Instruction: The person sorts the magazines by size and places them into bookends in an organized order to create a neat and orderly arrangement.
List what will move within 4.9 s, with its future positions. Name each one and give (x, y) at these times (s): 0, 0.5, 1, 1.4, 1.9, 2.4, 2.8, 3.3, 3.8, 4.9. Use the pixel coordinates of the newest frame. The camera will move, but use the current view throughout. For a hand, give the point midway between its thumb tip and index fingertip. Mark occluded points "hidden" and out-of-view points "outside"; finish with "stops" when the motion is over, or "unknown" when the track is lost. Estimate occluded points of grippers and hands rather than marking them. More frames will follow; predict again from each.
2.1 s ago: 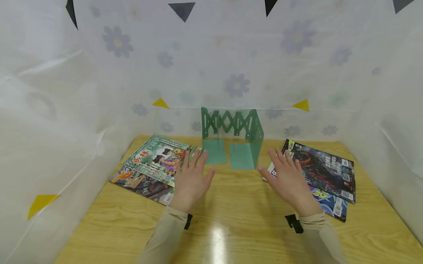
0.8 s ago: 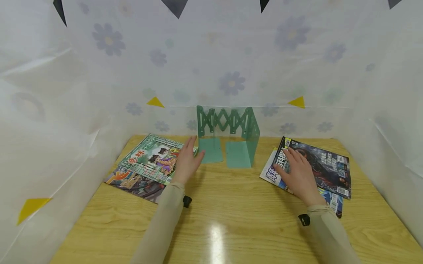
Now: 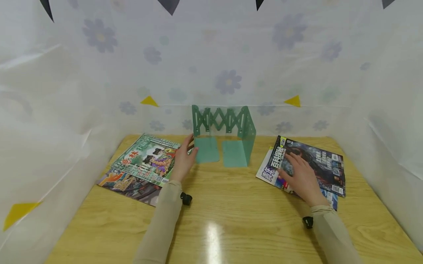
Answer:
dark magazine with black front and green back cover: (309, 163) (309, 163) (309, 163) (309, 163) (309, 162) (309, 162) (310, 161) (310, 161) (314, 155) (316, 134)
right hand: (284, 163) (291, 167) (295, 172) (295, 171) (294, 171) (294, 172) (297, 172) (298, 170) (303, 160) (323, 145)

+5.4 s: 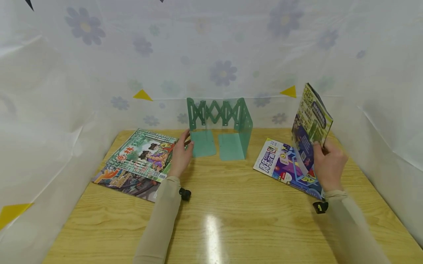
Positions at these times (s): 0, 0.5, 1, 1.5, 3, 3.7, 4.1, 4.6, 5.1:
dark magazine with black front and green back cover: (311, 130) (308, 133) (305, 135) (303, 137) (295, 149) (292, 154) (287, 158) (280, 160) (271, 160)
right hand: (318, 144) (316, 146) (314, 154) (313, 155) (303, 172) (302, 177) (299, 182) (292, 184) (283, 183)

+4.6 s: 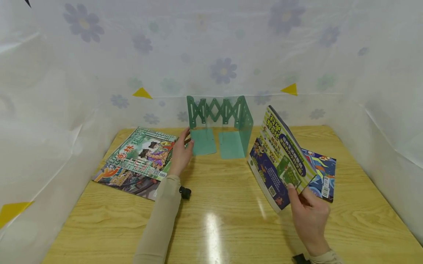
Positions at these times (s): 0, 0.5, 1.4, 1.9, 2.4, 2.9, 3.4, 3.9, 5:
dark magazine with black front and green back cover: (280, 159) (271, 158) (257, 147) (253, 144) (249, 140) (246, 137) (243, 134) (238, 132) (230, 126)
right hand: (293, 183) (284, 182) (270, 170) (264, 161) (259, 162) (254, 156) (251, 154) (244, 148) (238, 136)

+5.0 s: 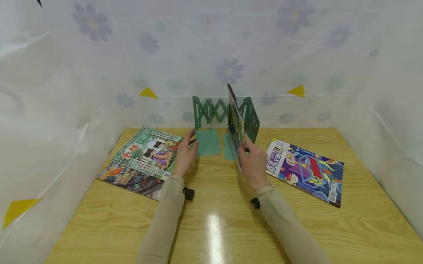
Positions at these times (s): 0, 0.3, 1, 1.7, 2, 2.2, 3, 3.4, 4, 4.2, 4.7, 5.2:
dark magazine with black front and green back cover: (236, 127) (235, 123) (232, 120) (233, 120) (230, 123) (226, 125) (225, 125) (225, 123) stops
right hand: (244, 137) (241, 135) (235, 133) (234, 141) (236, 143) (239, 146) (229, 147) (224, 143) (226, 142) (228, 142) (230, 143) (231, 144)

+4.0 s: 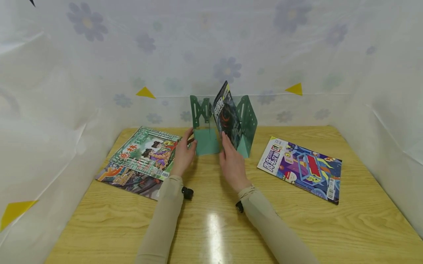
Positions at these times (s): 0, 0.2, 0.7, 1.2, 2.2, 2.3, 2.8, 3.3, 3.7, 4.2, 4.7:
right hand: (224, 141) (226, 141) (228, 142) (229, 143) (233, 146) (235, 147) (249, 153) (266, 158) (275, 163) (285, 168) (286, 172)

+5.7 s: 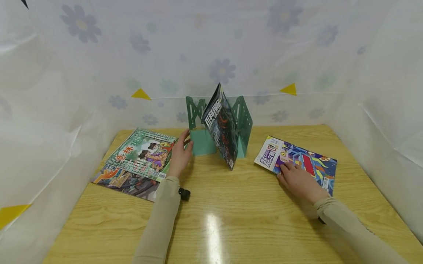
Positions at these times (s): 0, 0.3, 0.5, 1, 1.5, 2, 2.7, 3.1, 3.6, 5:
colorful blue-purple magazine with yellow back cover: (298, 161) (299, 162) (298, 161) (298, 161) (303, 161) (308, 159) (300, 151) (292, 141) (298, 138) (285, 145)
right hand: (281, 172) (283, 173) (284, 171) (286, 172) (290, 171) (293, 163) (301, 156) (305, 155) (309, 159) (294, 165)

